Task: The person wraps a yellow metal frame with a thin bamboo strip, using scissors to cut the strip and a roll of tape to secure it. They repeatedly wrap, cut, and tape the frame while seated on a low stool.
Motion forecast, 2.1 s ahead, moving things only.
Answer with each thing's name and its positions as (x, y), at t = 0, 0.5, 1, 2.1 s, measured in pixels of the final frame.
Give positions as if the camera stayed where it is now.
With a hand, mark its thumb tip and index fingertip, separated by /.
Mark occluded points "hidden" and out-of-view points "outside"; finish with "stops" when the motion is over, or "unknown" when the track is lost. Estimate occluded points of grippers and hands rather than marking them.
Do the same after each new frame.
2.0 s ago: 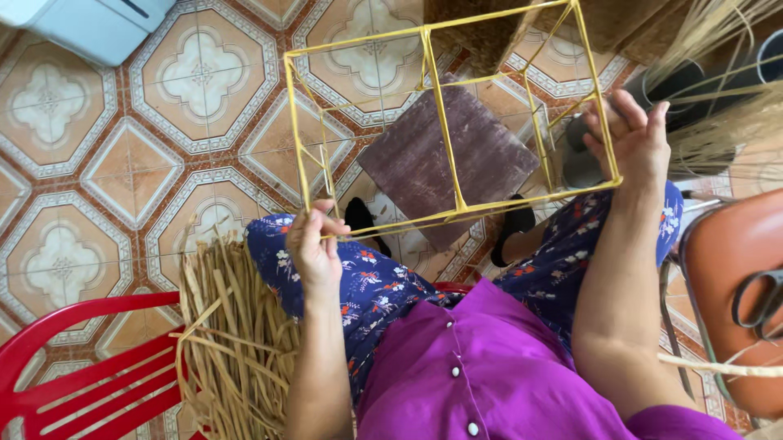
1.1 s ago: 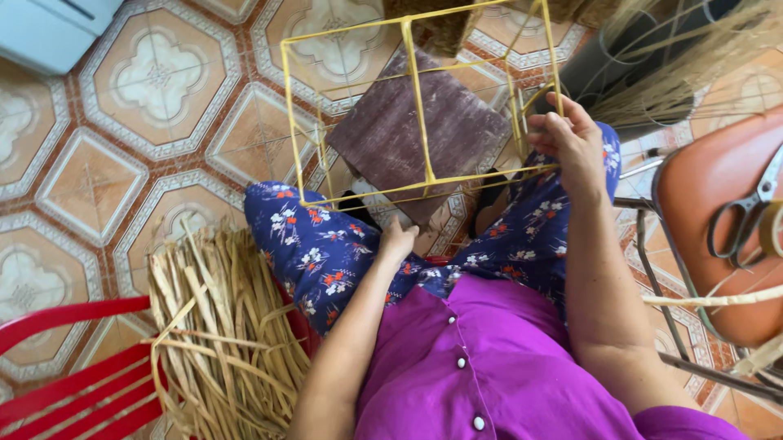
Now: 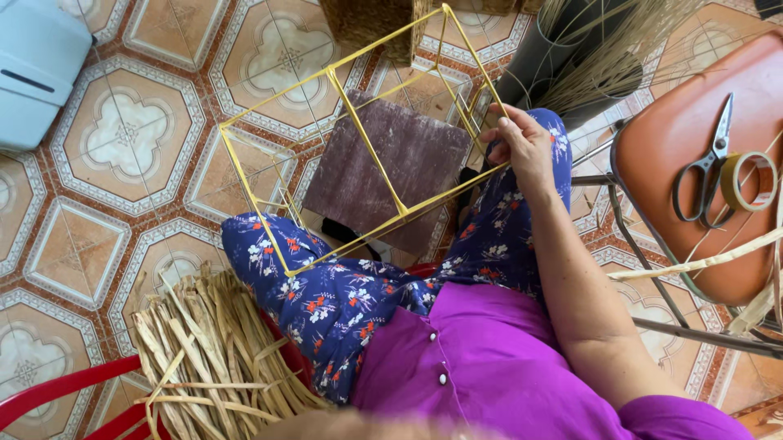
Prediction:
grey pipe holder with thin bamboo strips: (563, 55) (563, 55) (597, 38) (551, 42)
left hand: (462, 362)/(499, 315) outside/(574, 390) (449, 260)/(455, 236) (404, 263)/(409, 251)
right hand: (503, 119)/(493, 107) (503, 116)/(491, 111) (512, 46)/(521, 33) (531, 87)/(533, 89)

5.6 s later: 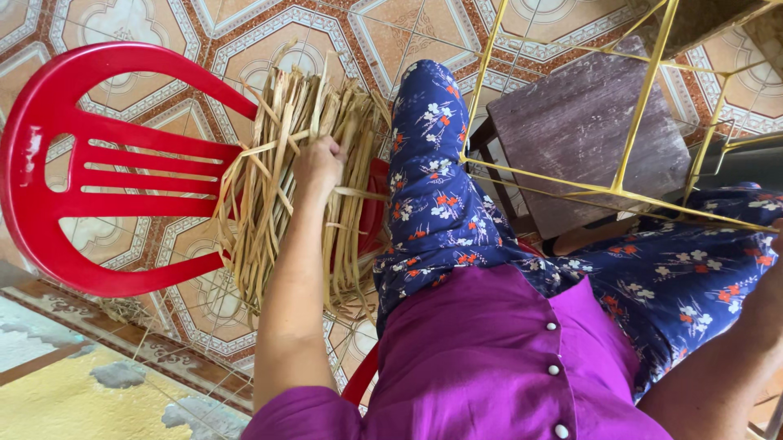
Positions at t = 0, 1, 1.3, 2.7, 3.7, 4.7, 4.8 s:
long flat dried fibre strip: (321, 153) (220, 100) (300, 80) (604, 216) (567, 253) (546, 272) (549, 270)
left hand: (337, 153)/(337, 155) outside outside outside (754, 283)/(762, 276) (744, 286)/(744, 270) (747, 288)/(747, 268)
right hand: outside/(768, 219) outside/(777, 219) outside outside (749, 264)/(755, 263) (738, 261)/(753, 257) (741, 262)/(756, 258)

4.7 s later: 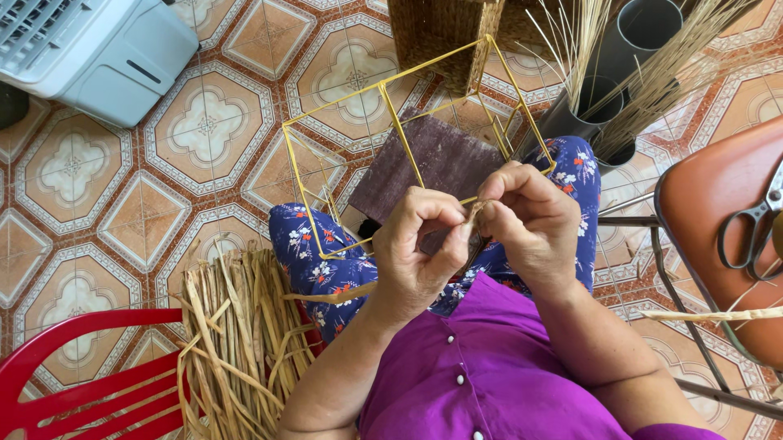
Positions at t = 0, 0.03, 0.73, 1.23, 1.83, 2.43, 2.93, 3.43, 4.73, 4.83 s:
long flat dried fibre strip: (361, 291) (361, 289) (434, 229) (455, 165) (422, 130) (502, 124) (508, 131) (507, 172) (464, 176) (452, 169)
left hand: (469, 222)/(455, 214) (471, 222)/(457, 212) (410, 190)/(407, 195) (126, 212)/(162, 198) (399, 143)/(418, 137) (465, 128)/(486, 157) (489, 123)/(509, 111) (505, 173)/(518, 155) (419, 172)/(446, 170) (383, 165)/(409, 163)
right hand: (486, 203)/(490, 196) (486, 203)/(489, 195) (532, 160)/(524, 158) (719, 132)/(718, 128) (696, 149)/(691, 159) outside/(780, 228) outside (543, 175)/(533, 153) (551, 165)/(530, 158) (583, 157)/(558, 155)

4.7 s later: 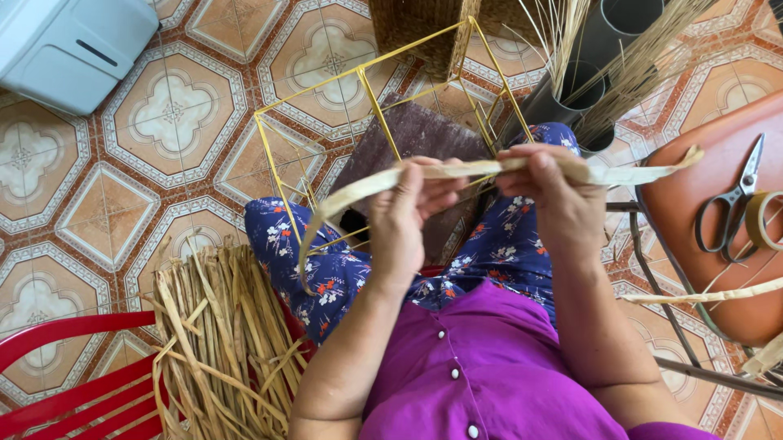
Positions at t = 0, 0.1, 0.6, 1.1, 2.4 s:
long flat dried fibre strip: (453, 170) (440, 162) (334, 166) (253, 130) (520, 267)
split-off half of dried fibre strip: hidden hidden (653, 147) hidden outside
left hand: (407, 166)/(434, 164) (369, 160)/(396, 157) (205, 173)/(224, 165) (161, 181)/(165, 168) (494, 280)/(507, 276)
right hand: (541, 157)/(520, 149) (573, 148)/(548, 145) outside/(758, 149) (668, 212)/(657, 214) (586, 209)/(524, 205)

